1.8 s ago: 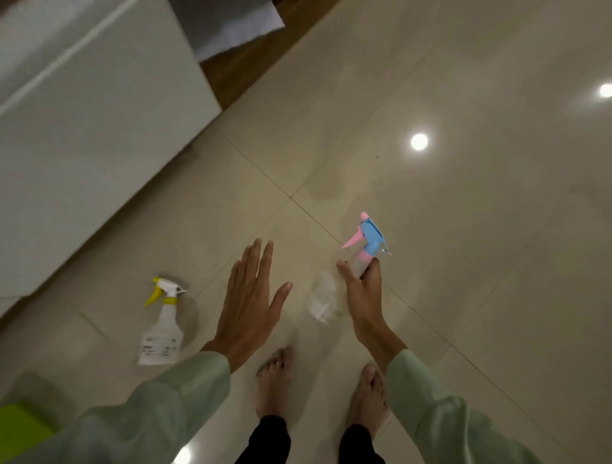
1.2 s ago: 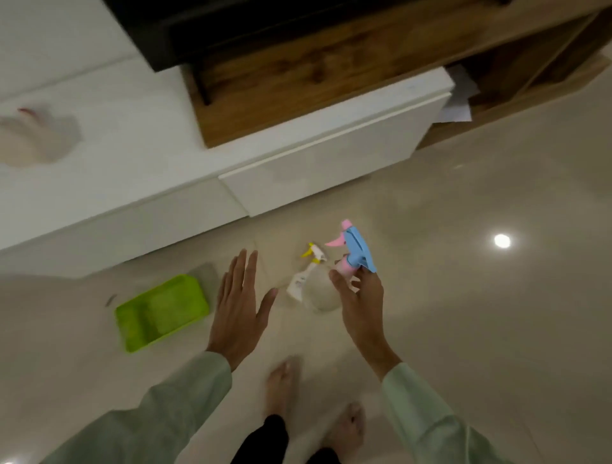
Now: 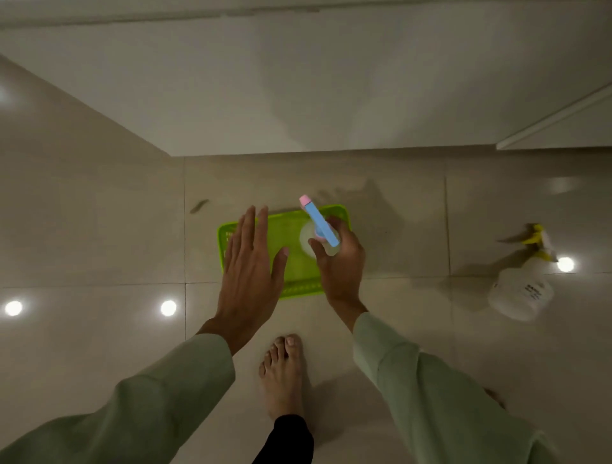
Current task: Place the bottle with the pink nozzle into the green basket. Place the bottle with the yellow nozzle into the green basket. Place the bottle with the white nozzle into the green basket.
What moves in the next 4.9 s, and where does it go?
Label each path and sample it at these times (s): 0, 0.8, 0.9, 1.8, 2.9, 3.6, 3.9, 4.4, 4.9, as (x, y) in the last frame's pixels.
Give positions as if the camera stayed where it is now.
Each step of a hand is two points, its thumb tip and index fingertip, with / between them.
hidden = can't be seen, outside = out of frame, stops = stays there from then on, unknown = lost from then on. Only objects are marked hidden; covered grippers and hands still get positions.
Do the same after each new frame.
spray bottle with yellow nozzle: (525, 284) (525, 284) (525, 284) (578, 286) (236, 253) (244, 255) stops
left hand: (284, 246)/(262, 208) outside outside (593, 243)/(570, 192) (167, 257)/(141, 211) (126, 259)/(91, 193) unknown
right hand: (311, 241)/(324, 224) outside outside (584, 266)/(596, 262) (226, 256)/(236, 244) (201, 277)/(236, 219) unknown

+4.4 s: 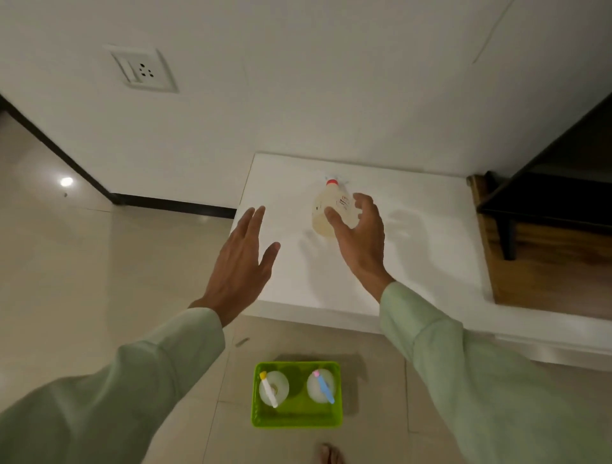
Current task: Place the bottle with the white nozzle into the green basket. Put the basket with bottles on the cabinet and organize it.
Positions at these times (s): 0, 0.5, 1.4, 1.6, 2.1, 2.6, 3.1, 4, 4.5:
spray bottle with blue head and pink nozzle: (321, 386) (321, 386) (321, 386) (321, 386) (321, 386) (321, 386) (321, 386) (366, 373) (413, 266)
spray bottle with yellow nozzle: (273, 387) (273, 387) (273, 387) (273, 387) (273, 387) (273, 387) (273, 387) (281, 371) (316, 258)
spray bottle with white nozzle and red collar: (331, 209) (326, 213) (305, 368) (304, 404) (299, 402) (298, 403) (298, 403) (321, 402) (362, 293)
green plastic basket: (297, 394) (297, 394) (297, 394) (297, 394) (297, 394) (297, 394) (298, 390) (320, 385) (360, 280)
left hand: (276, 243)/(260, 207) (291, 211)/(283, 181) (241, 360)/(244, 317) (242, 403)/(247, 361) (255, 413)/(255, 377) (254, 411)/(251, 379) (261, 404)/(252, 378) (249, 397)/(254, 357) (281, 284)/(289, 257)
right hand: (329, 210)/(352, 196) (313, 188)/(328, 193) (299, 360)/(308, 342) (293, 405)/(304, 390) (290, 403)/(298, 395) (301, 430)/(316, 405) (335, 405)/(342, 391) (392, 425)/(384, 381) (445, 321)/(433, 292)

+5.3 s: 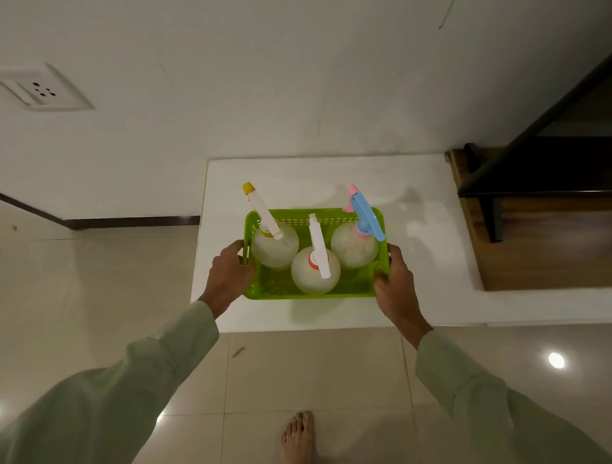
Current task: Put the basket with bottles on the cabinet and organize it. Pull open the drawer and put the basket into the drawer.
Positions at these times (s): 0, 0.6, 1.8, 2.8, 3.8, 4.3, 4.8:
white cabinet drawer: (321, 325) (321, 325) (321, 325) (321, 325) (339, 339) (341, 364) (345, 396)
left hand: (250, 270)/(249, 244) (284, 212)/(254, 199) (277, 219)/(253, 201) (274, 361)/(278, 358) (278, 379)/(281, 371) (297, 426)/(295, 394) outside/(295, 462)
right hand: (383, 279)/(379, 251) (353, 222)/(365, 199) (308, 244)/(321, 250) (335, 358)/(330, 356) (340, 375)/(335, 368) (350, 406)/(347, 385) outside/(351, 453)

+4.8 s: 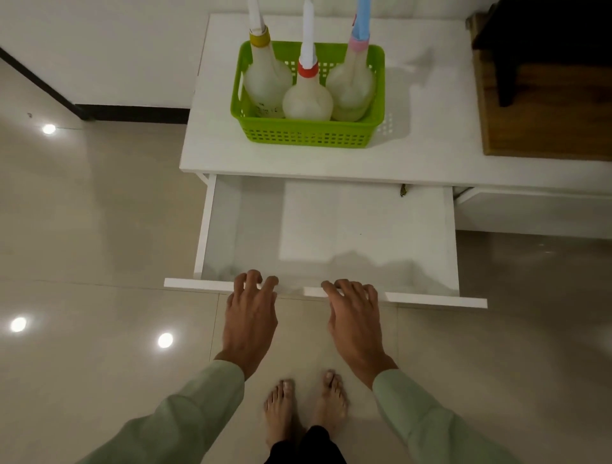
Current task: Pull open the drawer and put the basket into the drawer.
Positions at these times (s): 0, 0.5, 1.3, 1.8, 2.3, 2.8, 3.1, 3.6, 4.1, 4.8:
spray bottle with blue head and pink nozzle: (352, 80) (352, 80) (352, 80) (362, 194) (359, 235) (349, 237) (346, 237) (340, 217) (340, 217) hidden
spray bottle with yellow nozzle: (267, 77) (267, 77) (267, 77) (262, 195) (286, 230) (289, 234) (287, 235) (284, 217) (284, 217) hidden
spray bottle with white nozzle and red collar: (308, 95) (308, 95) (308, 95) (310, 220) (320, 254) (318, 253) (316, 252) (311, 232) (311, 232) hidden
green plastic basket: (308, 96) (308, 96) (308, 95) (309, 207) (321, 245) (319, 244) (317, 246) (312, 226) (312, 226) hidden
white cabinet drawer: (327, 244) (323, 240) (323, 240) (323, 240) (323, 240) (323, 240) (323, 240) (323, 240) (323, 232) (325, 191)
left hand: (270, 296)/(273, 285) (266, 195)/(253, 178) (231, 103)/(236, 83) (227, 223)/(233, 198) (260, 260)/(264, 239) (267, 261)/(266, 246) (271, 267)/(267, 251) (286, 276)/(282, 264) (284, 288)/(292, 272) (289, 200)/(294, 172)
right hand: (340, 310)/(327, 288) (352, 190)/(358, 178) (383, 111)/(370, 92) (388, 231)/(382, 195) (382, 268)/(376, 253) (371, 259)/(368, 250) (369, 263)/(366, 256) (350, 280)/(349, 267) (354, 295)/(334, 277) (350, 203)/(348, 171)

